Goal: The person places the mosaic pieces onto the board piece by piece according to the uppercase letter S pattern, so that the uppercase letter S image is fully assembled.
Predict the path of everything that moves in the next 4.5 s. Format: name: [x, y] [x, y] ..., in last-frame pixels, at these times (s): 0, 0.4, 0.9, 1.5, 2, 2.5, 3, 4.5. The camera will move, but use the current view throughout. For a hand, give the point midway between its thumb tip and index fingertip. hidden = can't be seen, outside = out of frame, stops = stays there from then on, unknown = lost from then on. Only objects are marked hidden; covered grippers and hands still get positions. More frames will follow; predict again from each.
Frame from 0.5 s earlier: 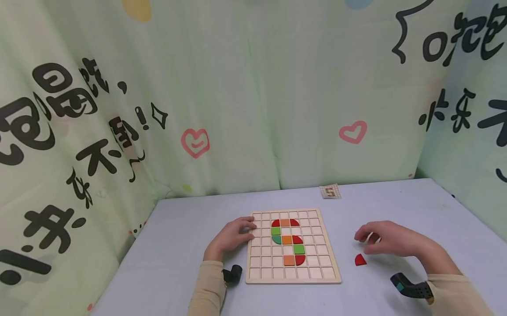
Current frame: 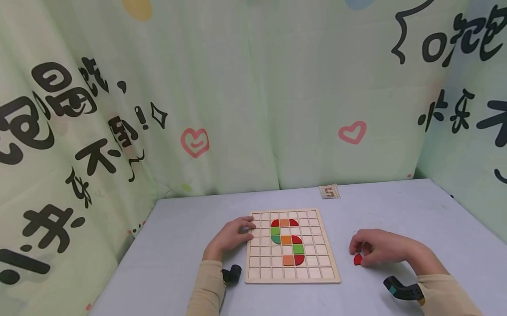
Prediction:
red quarter-circle mosaic piece: [358, 260] [352, 249] [350, 246] [346, 243] [336, 235] [300, 249] [276, 259] [277, 258]
right hand: [360, 256] [355, 243] [352, 239] [350, 244] [341, 237] [304, 250] [282, 259] [282, 257]

